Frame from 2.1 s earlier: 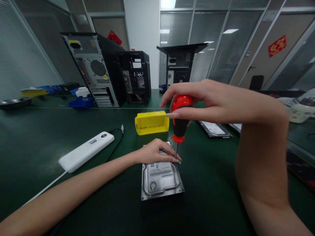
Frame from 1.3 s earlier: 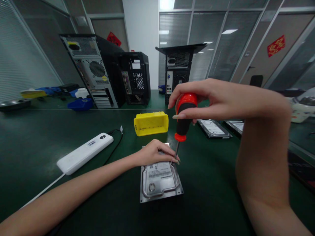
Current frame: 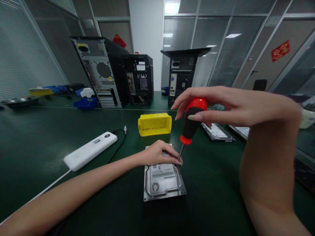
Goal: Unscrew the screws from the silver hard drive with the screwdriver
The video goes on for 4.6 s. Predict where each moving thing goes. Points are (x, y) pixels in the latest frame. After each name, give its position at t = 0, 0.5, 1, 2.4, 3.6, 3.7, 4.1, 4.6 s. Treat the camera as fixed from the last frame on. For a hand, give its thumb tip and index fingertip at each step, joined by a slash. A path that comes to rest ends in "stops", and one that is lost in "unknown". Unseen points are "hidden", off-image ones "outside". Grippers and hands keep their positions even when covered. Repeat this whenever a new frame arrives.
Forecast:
right hand: (192, 121)/(173, 109) (181, 119)/(187, 117) (187, 112)/(179, 115) (186, 103)/(175, 108) (180, 110)/(175, 118) (179, 112)/(177, 120) (185, 97)/(175, 113) (180, 112)/(179, 120)

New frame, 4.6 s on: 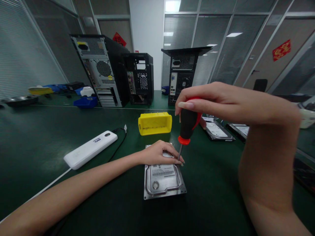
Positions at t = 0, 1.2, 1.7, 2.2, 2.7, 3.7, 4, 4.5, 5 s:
red and black screwdriver: (187, 127) (193, 126) (189, 124) (188, 125) (192, 123) (187, 129) (189, 133) (188, 128) hidden
left hand: (180, 164)/(184, 166) (183, 165)/(186, 166) (182, 164)/(185, 166) (182, 163)/(185, 163) (181, 164)/(186, 163) (182, 164)/(183, 160) (181, 163)/(181, 161) (181, 162)/(185, 162) (176, 140)/(184, 139)
right hand: (181, 110)/(180, 119) (183, 112)/(187, 117) (180, 99)/(175, 105) (180, 106)/(175, 115) (177, 105)/(189, 114) (178, 117)/(167, 116) (179, 125)/(169, 130) (183, 116)/(169, 118) unknown

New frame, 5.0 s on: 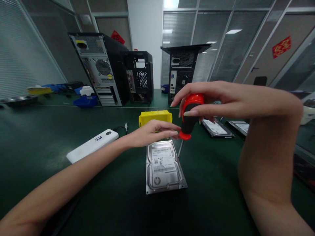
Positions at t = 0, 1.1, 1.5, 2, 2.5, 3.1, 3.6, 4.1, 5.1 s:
left hand: (177, 135)/(185, 134) (195, 139)/(187, 133) (193, 136)/(186, 133) (188, 138)/(186, 135) (194, 136)/(189, 128) (194, 139)/(190, 126) (187, 135)/(189, 129) (191, 148)/(190, 131) (193, 140)/(195, 134)

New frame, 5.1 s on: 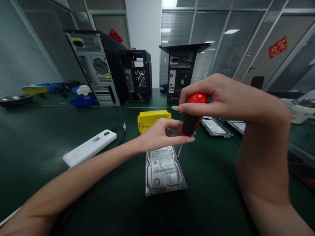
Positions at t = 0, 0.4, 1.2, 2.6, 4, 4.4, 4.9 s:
red and black screwdriver: (190, 124) (190, 124) (194, 119) (193, 117) (192, 118) stops
left hand: (194, 142)/(195, 135) (193, 142)/(193, 138) (183, 173)/(182, 151) (183, 169)/(180, 151) stops
right hand: (175, 110)/(187, 116) (182, 117)/(177, 113) (199, 117)/(182, 105) (193, 112)/(188, 108) (185, 91)/(187, 110) (184, 91)/(179, 105) (180, 105)/(187, 117)

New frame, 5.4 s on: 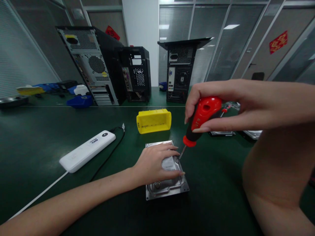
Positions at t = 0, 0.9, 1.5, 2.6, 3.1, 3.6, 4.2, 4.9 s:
red and black screwdriver: (196, 127) (197, 129) (197, 121) (193, 118) (194, 121) (196, 125) (195, 125) (188, 120)
right hand: (200, 129)/(191, 121) (203, 110)/(188, 120) (180, 104)/(202, 112) (184, 97)/(186, 108) unknown

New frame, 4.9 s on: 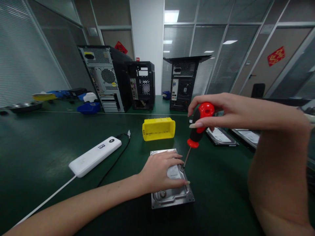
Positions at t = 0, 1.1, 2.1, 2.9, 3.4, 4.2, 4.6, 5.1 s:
red and black screwdriver: (197, 132) (203, 132) (191, 106) (197, 137) (193, 139) (191, 141) (194, 141) hidden
left hand: (189, 186)/(185, 165) (145, 140)/(146, 135) (143, 139)/(143, 137) (148, 138)/(147, 134) (148, 137)/(148, 134) (148, 137)/(148, 136) (144, 183)/(148, 184) (150, 199)/(154, 201)
right hand: (194, 125)/(188, 118) (191, 122)/(198, 123) (199, 100)/(195, 102) (204, 138)/(203, 134) (200, 140)/(198, 137) (198, 141)/(197, 137) (194, 147)/(199, 139) unknown

